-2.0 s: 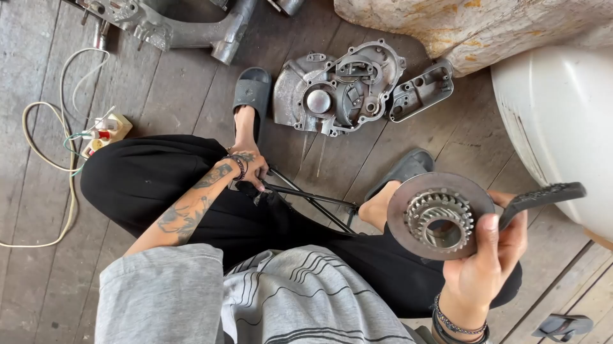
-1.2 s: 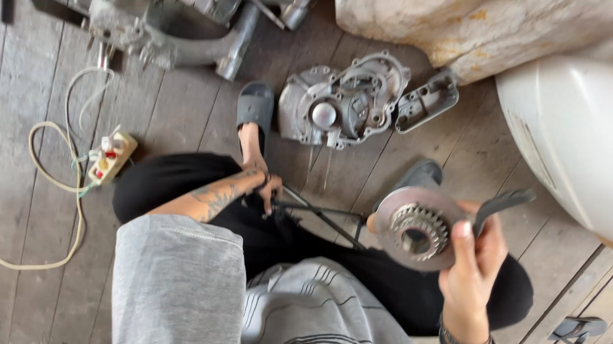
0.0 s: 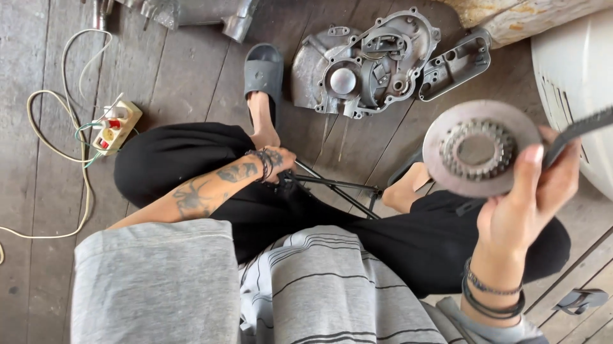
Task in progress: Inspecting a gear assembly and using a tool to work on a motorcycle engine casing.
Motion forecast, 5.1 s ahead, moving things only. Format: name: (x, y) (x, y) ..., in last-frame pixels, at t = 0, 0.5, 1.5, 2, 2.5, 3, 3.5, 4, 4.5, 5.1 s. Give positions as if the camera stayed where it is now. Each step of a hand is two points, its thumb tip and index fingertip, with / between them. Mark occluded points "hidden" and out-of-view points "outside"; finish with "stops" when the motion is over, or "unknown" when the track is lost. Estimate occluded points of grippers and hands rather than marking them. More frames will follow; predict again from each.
metal clutch disc with gear: (481, 149) (478, 155) (478, 176) (475, 174) (470, 170) (475, 178) (436, 110) (381, 42) (386, 42) (389, 47)
dark grey wire brush: (556, 149) (550, 159) (550, 179) (549, 176) (544, 171) (561, 178) (529, 105) (447, 123) (413, 113) (427, 109)
black folding stool: (328, 183) (324, 184) (325, 183) (325, 185) (328, 184) (330, 196) stops
left hand: (275, 180)/(294, 174) (280, 180)/(278, 162) (269, 190)/(256, 173) (273, 168)/(269, 162) (272, 162)/(277, 160) (343, 147)/(348, 140) (411, 24)/(513, 42) (337, 7)/outside (336, 7)/outside (355, 14)/outside
right hand: (535, 151)/(552, 133) (535, 153)/(527, 148) (534, 178)/(525, 172) (535, 176)/(524, 159) (528, 172)/(521, 155) (536, 184)/(532, 160) (494, 104)/(512, 85) (425, 110)/(421, 110) (385, 96)/(400, 110) (389, 96)/(398, 124)

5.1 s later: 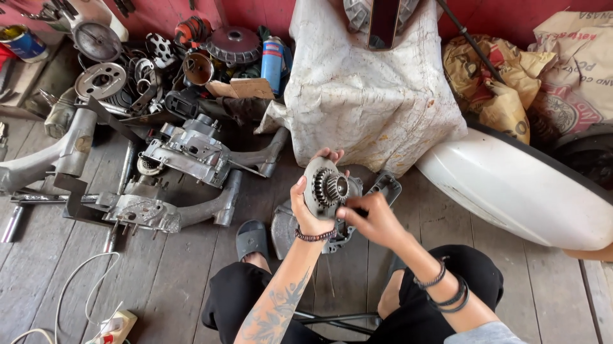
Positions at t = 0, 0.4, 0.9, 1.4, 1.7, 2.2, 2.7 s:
metal clutch disc with gear: (325, 188) (330, 189) (326, 188) (325, 189) (313, 186) (336, 196) (344, 208)
dark grey wire brush: (359, 211) (361, 215) (361, 220) (373, 208) (382, 187) (371, 185) (388, 183)
left hand: (303, 180)/(327, 151) (303, 173)/(333, 154) (297, 169)/(333, 151) (294, 178)/(333, 147) (287, 174)/(320, 146) (317, 173)/(353, 165) (337, 178)/(357, 186)
right hand: (336, 211)/(349, 225) (340, 214)/(355, 231) (342, 213)/(359, 227) (351, 206)/(364, 214) (370, 182)/(370, 191) (360, 181)/(369, 195) (371, 186)/(378, 193)

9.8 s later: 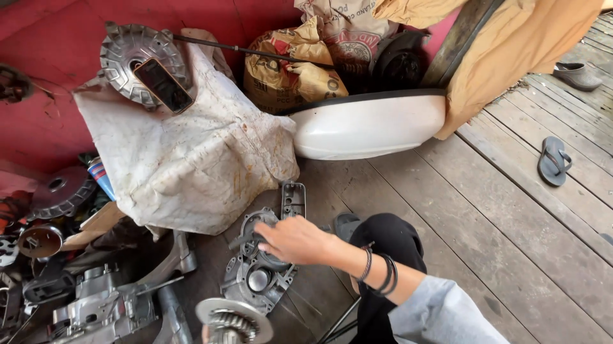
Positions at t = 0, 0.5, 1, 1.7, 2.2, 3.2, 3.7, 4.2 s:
metal clutch disc with gear: hidden outside (180, 294) (176, 295) (181, 299) (174, 300) (201, 303) (225, 291)
dark grey wire brush: (259, 236) (257, 270) (235, 245) (241, 286) (244, 278) (242, 289) (250, 244) (250, 257)
right hand: (263, 246)/(266, 232) (256, 270)/(256, 266) (226, 250)/(232, 248) (222, 272)/(232, 297) (224, 264)/(237, 290) (223, 279)/(238, 301) (230, 257)/(238, 251) (243, 272)/(246, 257)

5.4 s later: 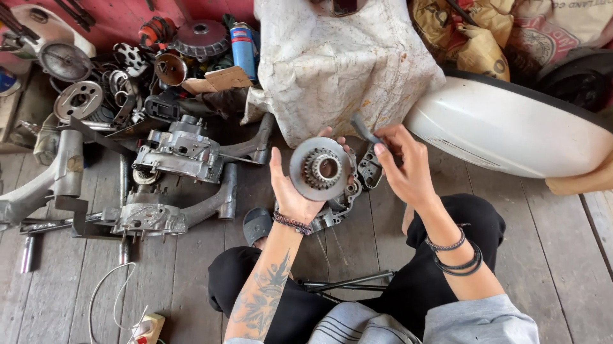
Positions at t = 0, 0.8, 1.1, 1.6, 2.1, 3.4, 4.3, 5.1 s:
metal clutch disc with gear: (321, 169) (300, 171) (299, 170) (300, 167) (306, 169) (321, 171) (307, 163) (301, 164)
dark grey wire brush: (381, 145) (342, 206) (332, 198) (327, 204) (332, 209) (340, 208) (348, 175) (359, 171)
left hand: (275, 148)/(327, 130) (267, 149)/(294, 138) (269, 150)/(295, 139) (271, 149)/(296, 136) (279, 154)/(305, 133) (301, 155)/(321, 126) (283, 166)/(311, 121) (276, 167)/(300, 119)
right hand: (379, 147)/(374, 140) (325, 201)/(322, 201) (325, 203)/(324, 206) (327, 203)/(320, 197) (324, 208)/(323, 201) (329, 198)/(326, 194) (338, 183)/(339, 180) (349, 179)/(350, 176)

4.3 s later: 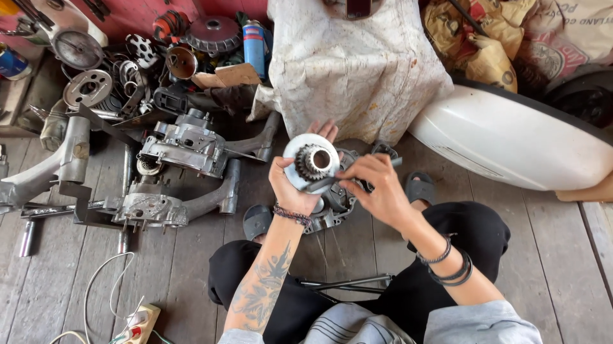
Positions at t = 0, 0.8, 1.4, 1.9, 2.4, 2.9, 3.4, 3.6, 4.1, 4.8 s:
metal clutch disc with gear: (311, 162) (305, 163) (318, 167) (341, 180) (339, 178) (328, 173) (310, 165) (308, 163) (332, 177) (342, 185)
dark grey wire brush: (351, 176) (362, 173) (376, 166) (383, 156) (379, 159) (371, 173) (359, 185) (355, 189) (374, 171) (379, 164)
left hand: (287, 164)/(318, 121) (281, 165)/(306, 119) (292, 172)/(323, 125) (325, 171)/(352, 143) (319, 166)/(348, 143) (305, 172)/(339, 130) (284, 170)/(313, 119) (282, 169)/(308, 118) (309, 168)/(344, 135) (311, 149)/(357, 149)
right hand: (340, 184)/(342, 181) (352, 180)/(353, 177) (364, 170)/(364, 165) (371, 162)/(370, 159) (365, 163)/(367, 159) (357, 173)/(361, 167) (352, 186)/(353, 179) (352, 193)/(352, 184) (360, 172)/(363, 167) (362, 167)/(366, 162)

